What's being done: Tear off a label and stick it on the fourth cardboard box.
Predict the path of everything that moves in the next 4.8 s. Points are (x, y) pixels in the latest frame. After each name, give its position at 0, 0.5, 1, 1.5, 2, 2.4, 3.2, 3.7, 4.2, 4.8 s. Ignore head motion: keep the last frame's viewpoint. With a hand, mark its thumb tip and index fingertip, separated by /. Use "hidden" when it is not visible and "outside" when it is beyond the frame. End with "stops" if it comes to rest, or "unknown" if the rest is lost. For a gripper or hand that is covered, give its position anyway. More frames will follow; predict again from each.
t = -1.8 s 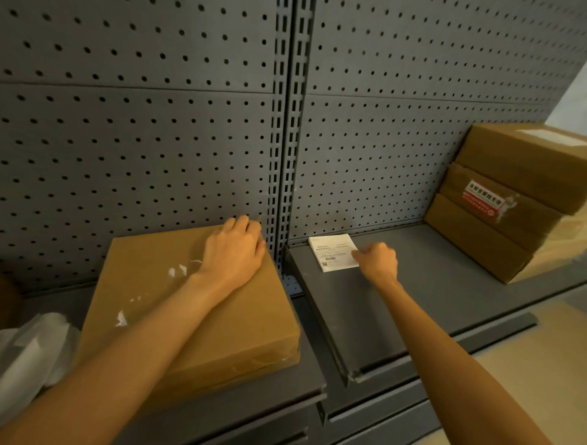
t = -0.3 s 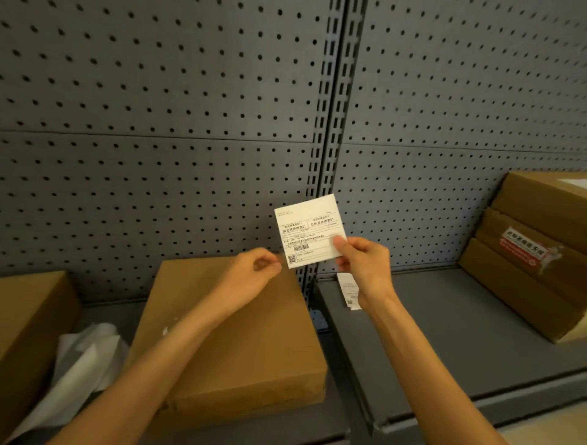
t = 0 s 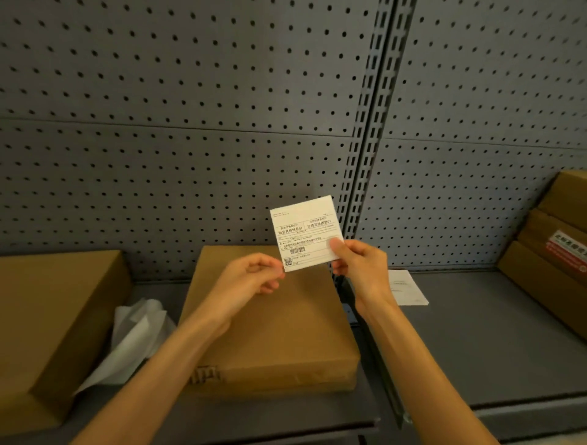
white printed shipping label: (307, 233) (295, 241) (289, 244) (283, 252) (275, 272) (267, 265) (285, 256) (261, 235) (271, 246) (226, 257)
white label backing sheet: hidden hidden hidden hidden hidden hidden (249, 258) (178, 246) (137, 298) (140, 296)
left hand: (282, 270)/(287, 266) (272, 286)/(277, 284) (267, 284)/(272, 283) (263, 276)/(270, 276) (263, 292)/(268, 292) (268, 293)/(272, 294) (218, 267)/(225, 274) (111, 257)/(124, 264) (111, 292)/(114, 305) (202, 249)/(211, 260)
right hand: (332, 240)/(326, 246) (321, 250)/(315, 253) (315, 254)/(310, 257) (305, 261)/(301, 263) (293, 270)/(297, 260) (269, 285)/(265, 285) (318, 246)/(313, 251) (307, 225)/(302, 231) (282, 230)/(277, 237) (249, 251)/(245, 259)

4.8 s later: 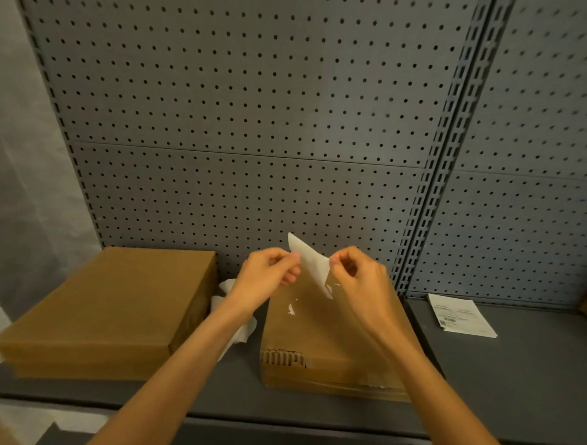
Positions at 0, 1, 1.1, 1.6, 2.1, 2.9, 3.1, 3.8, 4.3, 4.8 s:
white printed shipping label: (312, 263) (334, 256) (336, 255) (354, 262) (339, 284) (338, 288) stops
left hand: (296, 254)/(301, 264) (308, 248)/(317, 254) (309, 244)/(317, 251) (323, 255)/(328, 263) (312, 274)/(309, 283) (312, 281)/(306, 288) (312, 281)/(305, 289) (313, 279)/(306, 286) (316, 280)/(310, 284) (322, 293)/(321, 288)
right hand: (334, 259)/(331, 266) (337, 281)/(331, 277) (354, 272)/(348, 269) (375, 268)/(372, 277) (359, 285)/(365, 303) (359, 293)/(367, 306) (360, 291)/(365, 306) (358, 284)/(360, 300) (359, 283)/(360, 298) (360, 289)/(364, 299)

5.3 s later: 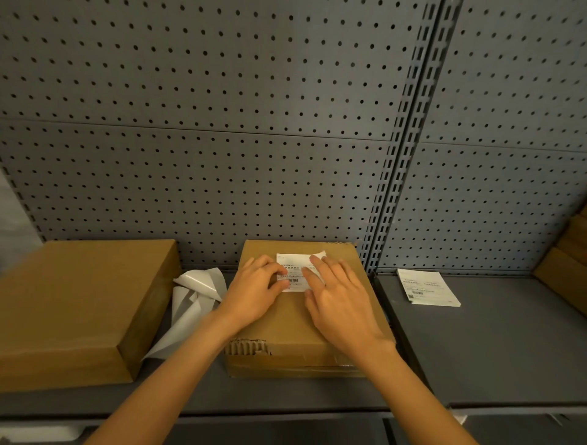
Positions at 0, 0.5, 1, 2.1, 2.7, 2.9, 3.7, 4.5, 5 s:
left hand: (290, 276)/(287, 263) (285, 276)/(287, 257) (287, 278)/(285, 258) (292, 270)/(289, 246) (284, 267)/(283, 245) (286, 266)/(284, 244) (294, 291)/(305, 268) (292, 278)/(284, 250) (273, 271)/(268, 250)
right hand: (309, 294)/(308, 277) (323, 296)/(320, 269) (309, 282)/(307, 256) (320, 269)/(322, 249) (307, 266)/(303, 247) (332, 265)/(331, 247) (330, 266)/(330, 248) (306, 280)/(313, 254) (338, 269)/(347, 254)

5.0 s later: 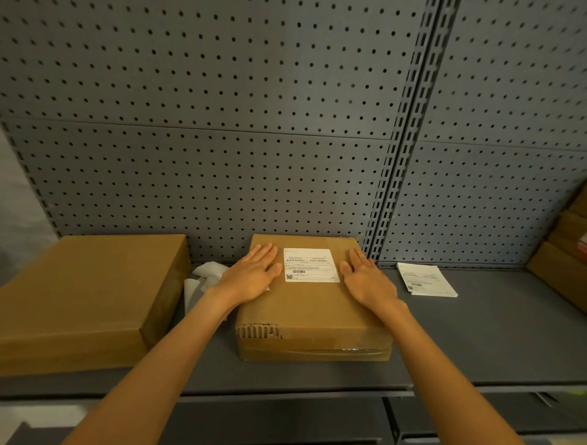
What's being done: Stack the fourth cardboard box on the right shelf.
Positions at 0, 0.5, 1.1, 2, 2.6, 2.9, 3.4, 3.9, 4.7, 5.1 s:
cardboard box with a torn corner: (312, 296) (312, 296) (324, 268) outside hidden hidden hidden outside outside outside
white printed shipping label: (311, 265) (311, 265) (329, 240) outside hidden hidden hidden hidden outside outside
left hand: (281, 262)/(275, 243) (264, 289)/(257, 292) (266, 284)/(264, 268) outside unknown
right hand: (342, 261)/(350, 247) (371, 291)/(366, 298) (399, 296)/(389, 280) unknown

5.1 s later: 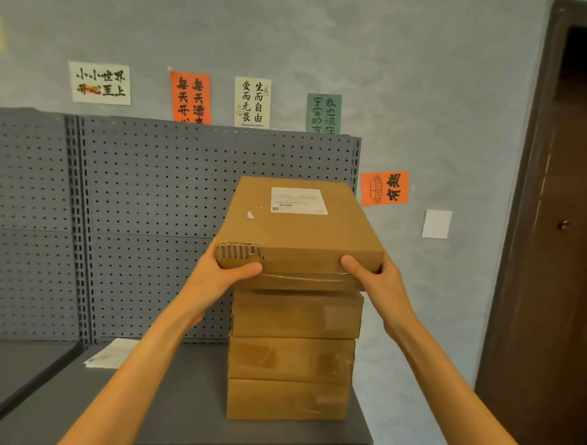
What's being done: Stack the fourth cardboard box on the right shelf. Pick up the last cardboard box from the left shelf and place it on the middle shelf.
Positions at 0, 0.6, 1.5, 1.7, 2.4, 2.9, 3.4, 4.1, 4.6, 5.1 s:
cardboard box with a torn corner: (298, 231) (302, 257) (290, 255) stops
white printed shipping label: (298, 201) (295, 233) (299, 240) (299, 240) hidden hidden hidden hidden hidden hidden
left hand: (266, 265)/(247, 232) (270, 264)/(250, 246) (217, 310)/(201, 280) (176, 386)/(167, 346) outside unknown
right hand: (345, 258)/(363, 236) (339, 258)/(353, 251) (347, 296)/(364, 264) (329, 360)/(342, 316) outside outside outside outside outside outside

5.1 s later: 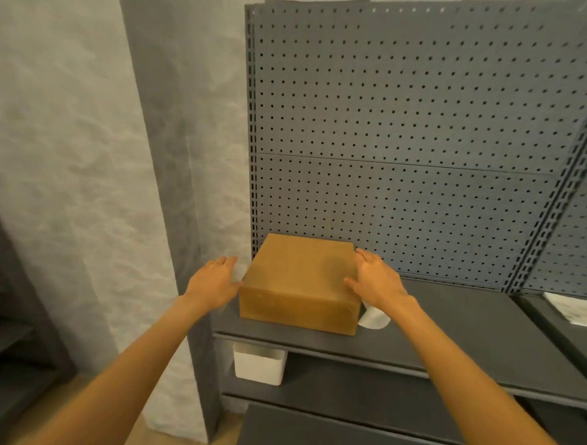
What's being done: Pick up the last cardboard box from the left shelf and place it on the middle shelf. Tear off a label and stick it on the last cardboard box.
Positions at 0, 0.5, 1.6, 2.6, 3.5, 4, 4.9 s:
plain cardboard box: (301, 282) (302, 281) (362, 236) (556, 311) (487, 304) (493, 302) (493, 302)
left hand: (244, 279)/(235, 253) (262, 263)/(261, 273) (313, 244)/(312, 241) (498, 306)/(463, 296) (447, 290)/(426, 293) (477, 285)/(459, 261) (532, 284)/(521, 278)
right hand: (345, 276)/(354, 251) (340, 271)/(344, 278) (401, 264)/(429, 254) outside (534, 308)/(526, 314) (536, 305)/(529, 309) outside

